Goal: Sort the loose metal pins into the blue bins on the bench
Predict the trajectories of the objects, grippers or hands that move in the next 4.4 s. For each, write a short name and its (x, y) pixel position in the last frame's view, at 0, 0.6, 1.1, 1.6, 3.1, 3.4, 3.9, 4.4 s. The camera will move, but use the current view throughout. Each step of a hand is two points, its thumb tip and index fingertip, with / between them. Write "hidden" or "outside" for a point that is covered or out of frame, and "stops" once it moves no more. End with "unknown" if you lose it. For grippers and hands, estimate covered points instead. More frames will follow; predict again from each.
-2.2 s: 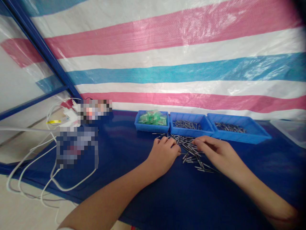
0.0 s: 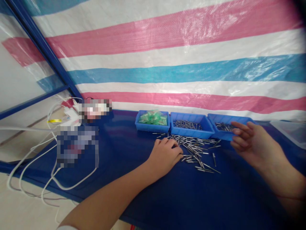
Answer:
metal pin: hidden hidden hidden hidden (188, 144) (188, 145) (186, 147) (227, 118)
left hand: (184, 156)/(182, 156) (185, 147)/(185, 149) (191, 150)/(193, 149) (187, 146)/(184, 144) (186, 148)/(186, 149) (190, 150)/(191, 151) (191, 150)/(188, 150) (195, 169)/(191, 156)
right hand: (244, 120)/(232, 128) (192, 144)/(190, 144) (191, 148)/(188, 145) (189, 149)/(187, 152) (194, 141)/(192, 144) (191, 147)/(189, 146) (193, 147)/(191, 147) (228, 123)/(226, 125)

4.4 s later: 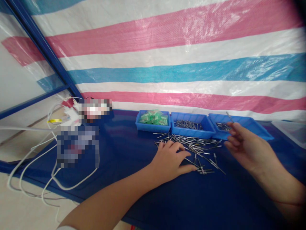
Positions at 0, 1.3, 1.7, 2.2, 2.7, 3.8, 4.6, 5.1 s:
metal pin: hidden (190, 146) (191, 148) (189, 140) hidden hidden hidden hidden
metal pin: hidden hidden hidden hidden hidden (190, 147) (235, 119) hidden
left hand: (197, 170)/(192, 156) (191, 149)/(192, 149) (195, 153)/(194, 152) (191, 148)/(188, 141) (186, 158)/(185, 157) (194, 152)/(194, 153) (185, 154)/(184, 150) (187, 154)/(181, 152)
right hand: (231, 123)/(228, 125) (193, 146)/(193, 145) (193, 149)/(192, 148) (194, 145)/(193, 148) (238, 125)/(233, 125) (193, 148)/(189, 148) (234, 122)/(229, 124) (203, 136)/(200, 142)

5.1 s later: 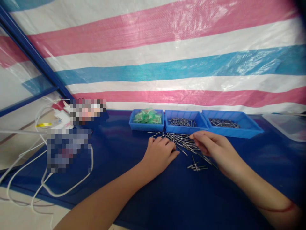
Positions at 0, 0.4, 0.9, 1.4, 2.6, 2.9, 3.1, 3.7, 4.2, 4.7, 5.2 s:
left hand: (180, 153)/(174, 151) (176, 146)/(172, 145) (186, 149)/(184, 149) (186, 147)/(182, 147) (176, 146)/(173, 147) (178, 146)/(176, 148) (180, 144)/(181, 145) (180, 140)/(180, 140) (182, 142)/(184, 145) (173, 152)/(168, 143) (169, 147)/(168, 147)
right hand: (193, 134)/(191, 140) (188, 140)/(190, 150) (185, 143)/(183, 144) (188, 144)/(183, 144) (199, 131)/(194, 133) (185, 144)/(182, 145) (184, 146)/(180, 149) (183, 145)/(181, 151) (189, 143)/(189, 146) (227, 119)/(228, 115) (200, 133)/(198, 129)

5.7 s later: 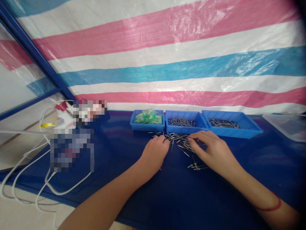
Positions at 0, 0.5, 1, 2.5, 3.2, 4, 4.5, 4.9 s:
metal pin: hidden hidden (139, 154) (141, 152) (180, 148) (183, 146) (213, 116) hidden
left hand: (168, 147)/(167, 147) (170, 144)/(168, 146) (184, 147)/(184, 148) (139, 153)/(141, 151) (182, 154)/(178, 154) (181, 148)/(179, 148) (167, 145)/(166, 139) (164, 150)/(165, 144)
right hand: (191, 140)/(188, 141) (184, 145)/(181, 145) (185, 143)/(182, 143) (220, 120)/(212, 124) (184, 147)/(182, 147) (187, 148)/(184, 148) (214, 122)/(210, 125) (204, 130)/(199, 134)

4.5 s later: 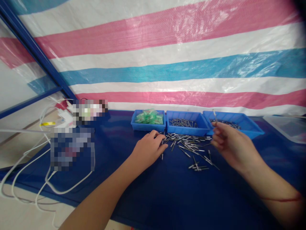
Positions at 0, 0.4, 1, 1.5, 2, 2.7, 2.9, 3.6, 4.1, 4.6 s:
pile of loose metal pins: (186, 144) (186, 144) (185, 144) (180, 143) (185, 143) stops
left hand: (168, 145)/(167, 139) (166, 150)/(166, 144) (168, 162)/(162, 138) (174, 151)/(176, 145) (180, 143)/(179, 139) (180, 140)/(180, 141) (180, 141)/(180, 140) (175, 149)/(173, 139) (167, 148)/(169, 148) (172, 141)/(179, 141)
right hand: (216, 123)/(212, 126) (206, 131)/(201, 134) (191, 156)/(190, 144) (188, 149)/(184, 148) (191, 143)/(187, 141) (182, 146)/(176, 147) (182, 147)/(178, 144) (219, 124)/(218, 121) (207, 129)/(206, 122) (184, 145)/(181, 140)

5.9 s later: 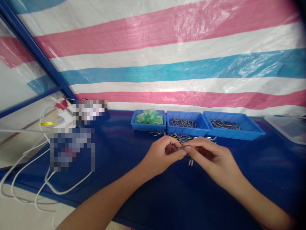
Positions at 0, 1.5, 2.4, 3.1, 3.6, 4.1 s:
left hand: (187, 153)/(182, 151) (167, 147)/(169, 145) (181, 146)/(179, 147) (181, 149)/(182, 150) (175, 153)/(173, 146) (170, 149)/(167, 149)
right hand: (187, 150)/(184, 149) (195, 135)/(194, 142) (180, 151)/(175, 151) (187, 150)/(187, 149) (223, 123)/(222, 124) (211, 128)/(210, 127)

